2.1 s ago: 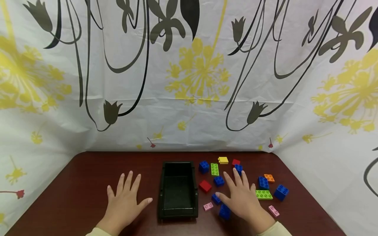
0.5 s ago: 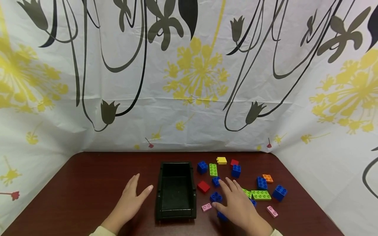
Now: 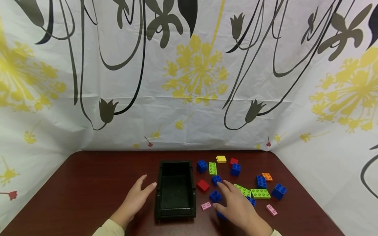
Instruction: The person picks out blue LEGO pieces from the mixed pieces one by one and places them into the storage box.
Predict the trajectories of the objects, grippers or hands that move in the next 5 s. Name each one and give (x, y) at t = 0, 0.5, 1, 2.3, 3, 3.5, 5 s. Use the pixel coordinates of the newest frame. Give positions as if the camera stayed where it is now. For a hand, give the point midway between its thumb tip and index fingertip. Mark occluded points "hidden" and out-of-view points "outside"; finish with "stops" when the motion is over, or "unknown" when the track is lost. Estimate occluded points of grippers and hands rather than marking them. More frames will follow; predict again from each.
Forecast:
blue square LEGO brick: (221, 214) (221, 214) (221, 214) (223, 208) (222, 209) (221, 207) (194, 193)
left hand: (154, 178) (158, 176) (163, 177) (164, 183) stops
right hand: (218, 196) (219, 200) (222, 201) (222, 208) (224, 212) (222, 209) (195, 195)

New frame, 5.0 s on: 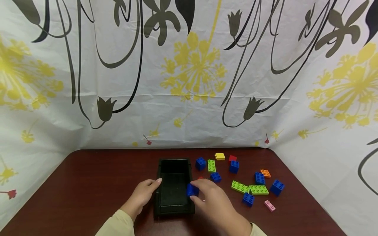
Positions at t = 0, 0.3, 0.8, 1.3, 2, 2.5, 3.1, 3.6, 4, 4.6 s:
blue square LEGO brick: (193, 190) (183, 191) (173, 194) (168, 194) (164, 198) (163, 198) (163, 199) stops
right hand: (193, 192) (185, 193) (174, 195) (168, 195) (166, 198) (164, 200) (164, 200) (164, 202) (164, 200) (164, 198)

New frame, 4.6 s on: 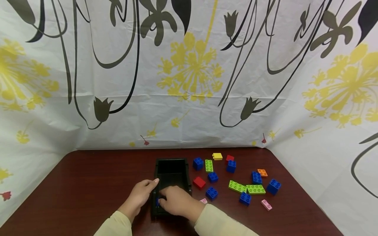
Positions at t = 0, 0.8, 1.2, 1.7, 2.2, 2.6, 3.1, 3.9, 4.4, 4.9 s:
right hand: (161, 198) (182, 185) (191, 184) (196, 185) (204, 187) (209, 189) (213, 191) stops

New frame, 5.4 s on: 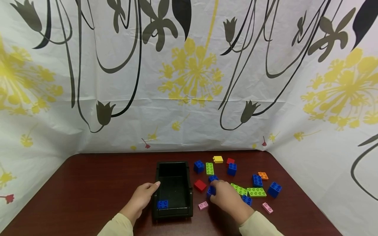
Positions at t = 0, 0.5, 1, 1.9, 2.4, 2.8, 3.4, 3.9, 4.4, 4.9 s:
blue square LEGO brick: (211, 191) (209, 183) (201, 179) (181, 186) (171, 190) (168, 190) (164, 192) (163, 194) stops
right hand: (214, 192) (211, 184) (203, 180) (182, 187) (174, 190) (171, 191) (168, 192) (166, 193) stops

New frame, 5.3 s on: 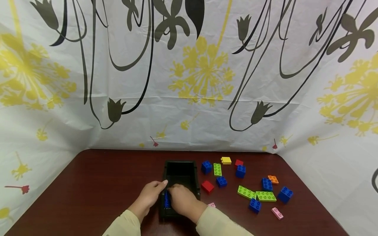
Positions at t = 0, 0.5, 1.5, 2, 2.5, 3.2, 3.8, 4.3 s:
right hand: (172, 194) (172, 194) (181, 178) (199, 173) (210, 175) (221, 178) (223, 181) (223, 182)

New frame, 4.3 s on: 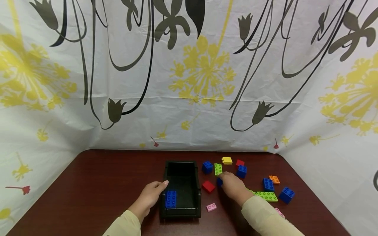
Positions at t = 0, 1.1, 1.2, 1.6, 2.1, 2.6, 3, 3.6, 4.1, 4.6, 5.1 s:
blue square LEGO brick: (220, 182) (220, 181) (220, 181) (220, 180) (218, 177) (214, 174) (209, 173) (197, 174) (189, 175) (185, 177) (180, 179)
right hand: (224, 182) (224, 183) (223, 183) (222, 182) (220, 179) (216, 175) (211, 175) (199, 174) (191, 176) (187, 178) (181, 180)

